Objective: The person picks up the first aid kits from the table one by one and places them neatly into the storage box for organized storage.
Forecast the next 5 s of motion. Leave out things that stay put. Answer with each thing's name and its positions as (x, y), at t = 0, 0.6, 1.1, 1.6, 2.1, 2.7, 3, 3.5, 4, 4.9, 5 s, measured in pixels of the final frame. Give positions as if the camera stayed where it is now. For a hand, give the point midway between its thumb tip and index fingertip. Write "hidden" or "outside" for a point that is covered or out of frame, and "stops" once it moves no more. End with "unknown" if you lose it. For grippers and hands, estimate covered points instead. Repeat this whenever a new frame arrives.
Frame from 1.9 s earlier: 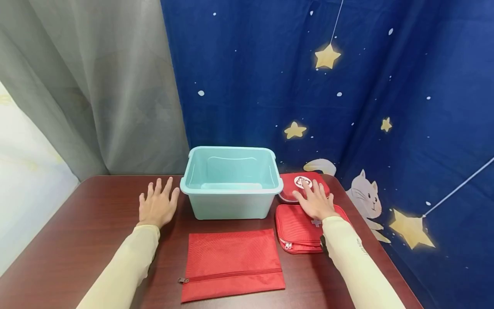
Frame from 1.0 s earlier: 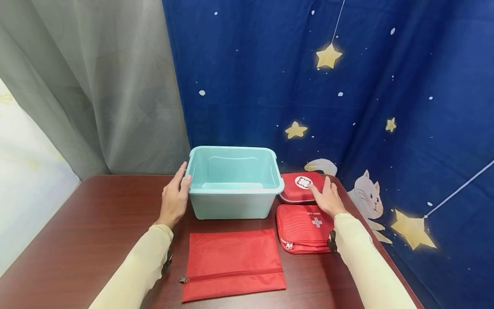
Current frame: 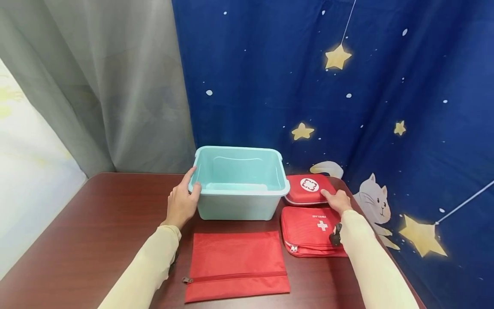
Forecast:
red hard first aid case with round logo: (310, 188) (310, 187) (310, 189) (308, 188) (311, 187) (321, 174) (323, 169) (320, 160) (307, 155) (270, 158) (266, 159)
right hand: (327, 194) (326, 193) (326, 195) (324, 192) (333, 189) (344, 180) (348, 176) (346, 168) (333, 159) (295, 156) (292, 157)

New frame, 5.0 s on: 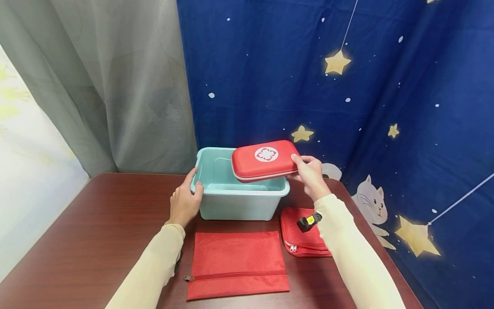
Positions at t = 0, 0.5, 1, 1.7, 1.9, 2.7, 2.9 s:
red hard first aid case with round logo: (266, 159) (251, 165) (248, 166) (246, 170) (246, 172) (240, 186) (240, 186)
right hand: (291, 157) (275, 160) (270, 160) (268, 162) (268, 162) (288, 160) (294, 161)

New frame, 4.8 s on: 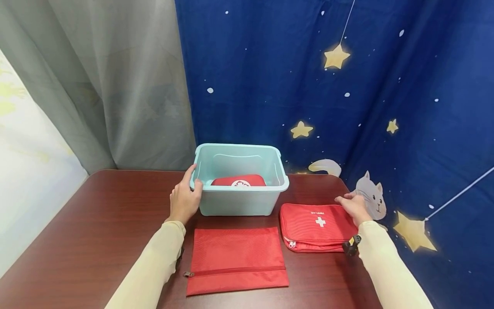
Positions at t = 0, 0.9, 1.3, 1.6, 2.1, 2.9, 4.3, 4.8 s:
red soft first aid kit with white cross: (318, 227) (318, 226) (318, 227) (319, 227) (319, 226) (322, 221) (333, 200) (338, 186)
right hand: (338, 200) (339, 213) (339, 213) (339, 213) (341, 211) (349, 206) (366, 192) (375, 182)

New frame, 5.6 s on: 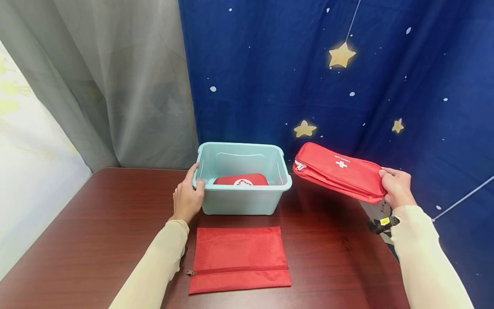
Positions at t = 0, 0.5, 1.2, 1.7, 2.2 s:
red soft first aid kit with white cross: (340, 171) (327, 167) (301, 162) (284, 161) hidden
right hand: (376, 170) (362, 165) (337, 157) (320, 151) unknown

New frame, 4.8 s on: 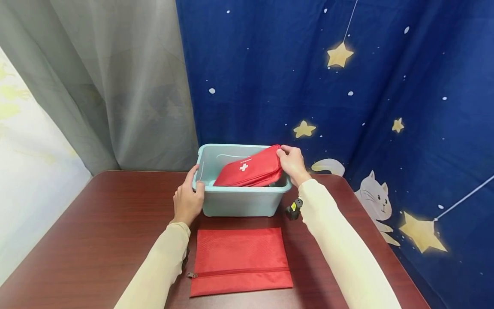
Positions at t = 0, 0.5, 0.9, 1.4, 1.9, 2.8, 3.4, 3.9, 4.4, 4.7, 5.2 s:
right hand: (275, 148) (277, 147) (284, 152) (292, 167) (292, 181) (279, 203) (274, 213) (268, 225) (263, 233) (262, 235) (261, 238)

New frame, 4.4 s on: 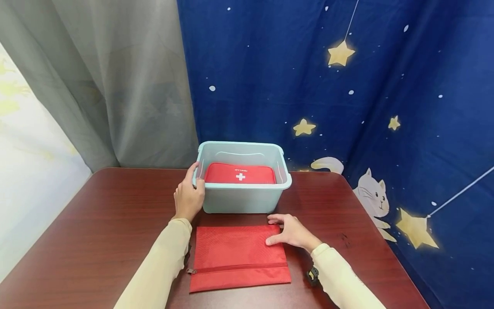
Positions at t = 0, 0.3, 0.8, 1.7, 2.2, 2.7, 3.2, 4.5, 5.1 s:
flat red zipper pouch: (239, 257) (239, 257) (238, 256) (241, 248) (244, 246) (249, 244) (254, 235) (262, 206) (260, 177)
right hand: (262, 230) (261, 232) (260, 235) (265, 235) (266, 228) (271, 223) (278, 215) (290, 186) (291, 165)

